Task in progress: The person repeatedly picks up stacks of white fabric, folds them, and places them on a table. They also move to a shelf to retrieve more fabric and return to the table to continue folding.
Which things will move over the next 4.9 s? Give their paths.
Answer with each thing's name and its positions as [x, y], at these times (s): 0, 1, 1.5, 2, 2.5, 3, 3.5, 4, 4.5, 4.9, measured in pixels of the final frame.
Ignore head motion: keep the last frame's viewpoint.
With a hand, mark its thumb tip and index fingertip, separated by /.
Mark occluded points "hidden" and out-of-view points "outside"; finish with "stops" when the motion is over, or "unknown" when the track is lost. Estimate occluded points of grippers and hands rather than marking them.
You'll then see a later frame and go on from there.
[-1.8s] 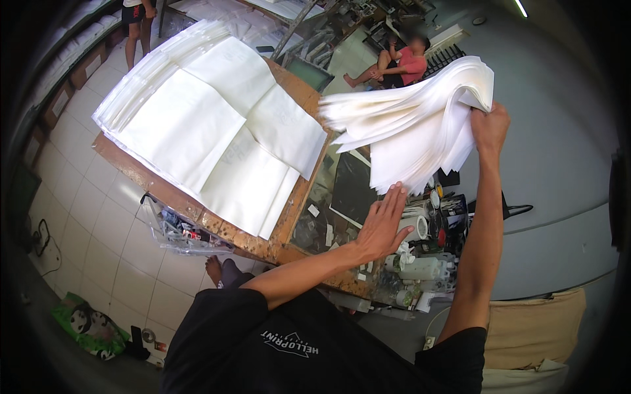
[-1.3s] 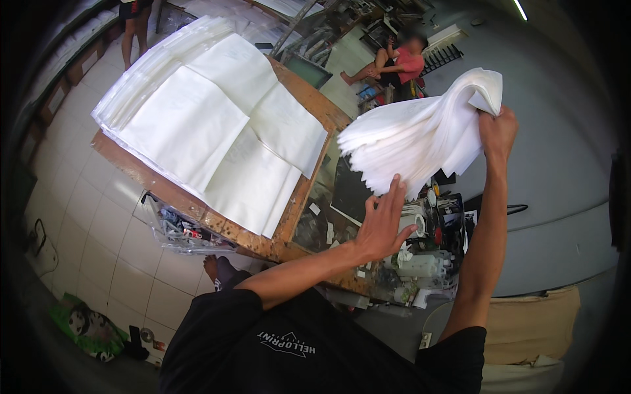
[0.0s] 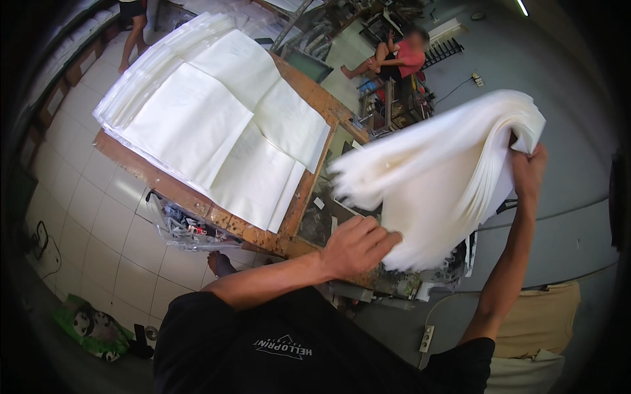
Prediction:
stack of white fabric sheets: [444, 172] [454, 143] [455, 167] [458, 166] [451, 167] [387, 203] [329, 220] [365, 186] [356, 184] [372, 185]
left hand: [390, 243]/[397, 220] [382, 170]/[381, 159] [392, 223]/[394, 195] [403, 242]/[415, 217] [333, 151]/[322, 147] [347, 191]/[333, 178] [307, 207]/[283, 179] [333, 197]/[301, 160] [335, 188]/[305, 153] [323, 169]/[321, 171]
right hand: [517, 149]/[516, 140] [525, 141]/[520, 127] [517, 148]/[520, 152] [518, 145]/[522, 151] [509, 157]/[521, 153] [427, 199]/[426, 193] [356, 229]/[355, 226] [392, 225]/[390, 221] [380, 221]/[383, 216] [413, 197]/[412, 188]

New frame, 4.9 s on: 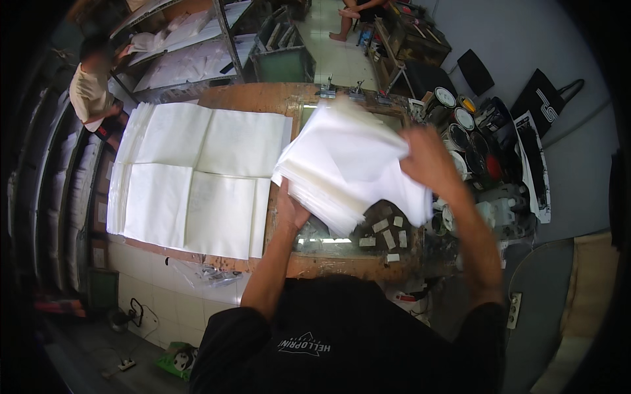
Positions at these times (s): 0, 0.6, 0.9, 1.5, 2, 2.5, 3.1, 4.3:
stack of white fabric sheets: [347, 165] [349, 197] [339, 198] [345, 178] [346, 192] [326, 202] [329, 191] [342, 186]
left hand: [284, 177]/[301, 172] [295, 206]/[295, 188] [296, 205]/[275, 183] [308, 187]/[287, 171] [301, 191]/[291, 181] [318, 202]/[304, 189] [343, 213]/[305, 179] [327, 203]/[314, 181]
right hand: [401, 157]/[397, 144] [399, 190]/[403, 182] [382, 196]/[389, 190] [396, 185]/[406, 180] [396, 193]/[397, 189] [341, 204]/[351, 196] [328, 205]/[330, 149] [349, 217]/[369, 200]

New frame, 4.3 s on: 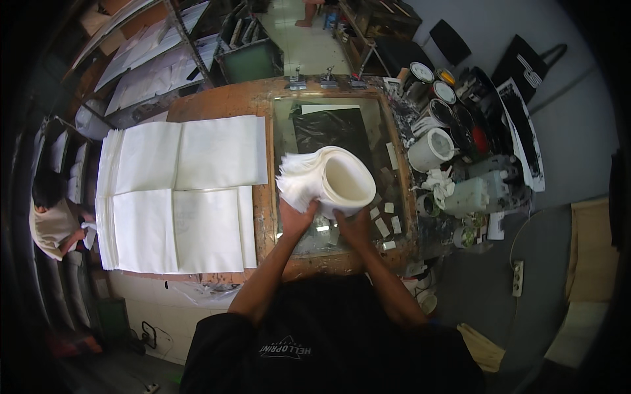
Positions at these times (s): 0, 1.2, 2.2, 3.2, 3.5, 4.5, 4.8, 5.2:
stack of white fabric sheets: [327, 180] [310, 196] [334, 191] [323, 209] [328, 181] [347, 201] [346, 200] [343, 197]
left hand: [314, 201]/[297, 180] [270, 203]/[253, 189] [296, 219]/[253, 196] [280, 213]/[261, 194] [285, 225]/[247, 203] [315, 232]/[276, 222] [309, 239]/[275, 220] [312, 240]/[273, 224]
right hand: [339, 211]/[357, 191] [352, 182]/[355, 178] [385, 185]/[395, 172] [367, 191]/[369, 190] [388, 194]/[389, 192] [399, 181]/[404, 174] [396, 179]/[401, 171] [401, 157]/[408, 148]

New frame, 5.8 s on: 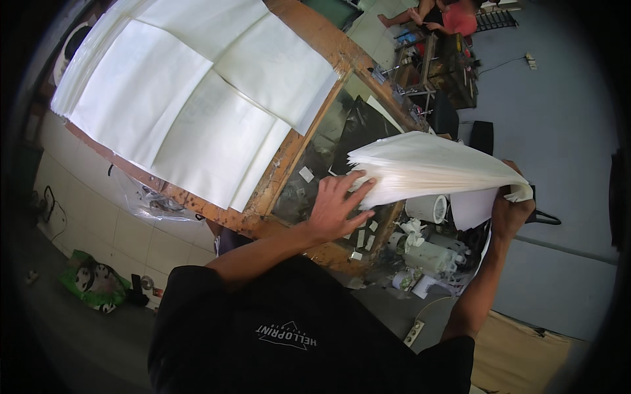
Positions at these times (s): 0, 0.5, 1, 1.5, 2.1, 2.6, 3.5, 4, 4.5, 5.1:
stack of white fabric sheets: [434, 169] [436, 186] [433, 193] [398, 201] [327, 205] [331, 207] [320, 205] [319, 204] [357, 181] [345, 186]
left hand: [368, 214]/[372, 181] [370, 216]/[378, 175] [364, 231]/[375, 200] [285, 170]/[289, 155] [305, 170]/[288, 152] [309, 199]/[284, 167] [272, 191]/[246, 167] [285, 186]/[272, 175] [310, 187]/[295, 157] [303, 189]/[286, 154]
right hand: [503, 177]/[504, 161] [523, 189]/[523, 176] [526, 199]/[523, 195] [483, 199]/[492, 168] [363, 203]/[365, 197] [361, 203]/[362, 199] [360, 198]/[362, 194] [357, 199]/[366, 191] [396, 206]/[396, 201] [377, 212]/[382, 209]

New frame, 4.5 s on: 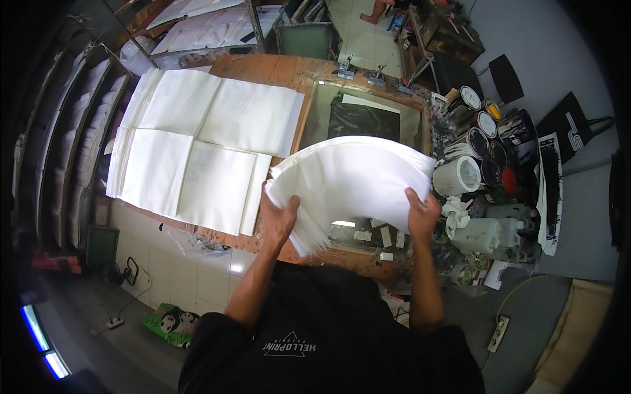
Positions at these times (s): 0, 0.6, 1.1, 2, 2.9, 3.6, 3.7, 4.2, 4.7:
stack of white fabric sheets: [347, 179] [342, 188] [383, 182] [346, 166] [337, 193] [348, 164] [347, 154] [343, 182] [349, 156]
left hand: [299, 200]/[280, 179] [295, 203]/[271, 179] [296, 170]/[320, 172] [303, 190]/[267, 165] [296, 203]/[272, 171] [302, 169]/[288, 157] [300, 185]/[287, 170] [294, 186]/[277, 172] [294, 192]/[256, 167]
right hand: [408, 191]/[410, 185] [395, 205]/[404, 200] [427, 160]/[431, 151] [402, 199]/[410, 196] [387, 195]/[395, 192] [406, 185]/[414, 181] [402, 192]/[409, 186] [388, 195]/[396, 190] [405, 194]/[408, 185]

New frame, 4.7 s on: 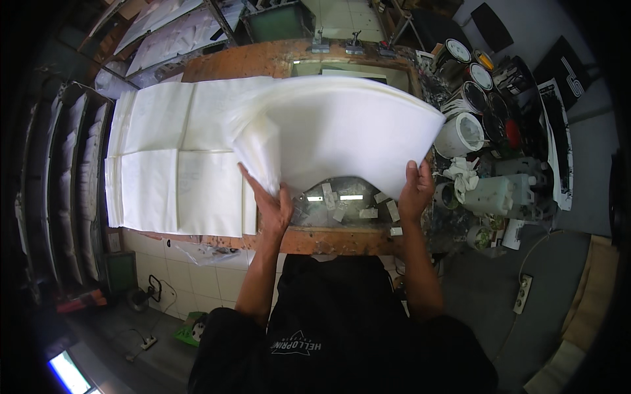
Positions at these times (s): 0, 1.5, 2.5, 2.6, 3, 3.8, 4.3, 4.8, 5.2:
stack of white fabric sheets: [337, 133] [379, 118] [347, 142] [336, 162] [329, 158] [337, 147] [335, 161] stops
left hand: [288, 183]/[244, 165] [310, 162]/[324, 159] [282, 168]/[282, 164] [285, 181]/[276, 176] [288, 173]/[260, 156] [306, 174]/[293, 161] [289, 167]/[272, 151] [295, 169]/[258, 144] [291, 201]/[290, 158]
right hand: [405, 163]/[407, 153] [436, 97]/[438, 80] [401, 138]/[410, 106] [385, 166]/[397, 145] [381, 152]/[387, 139] [394, 168]/[400, 159] [382, 171]/[386, 166] stops

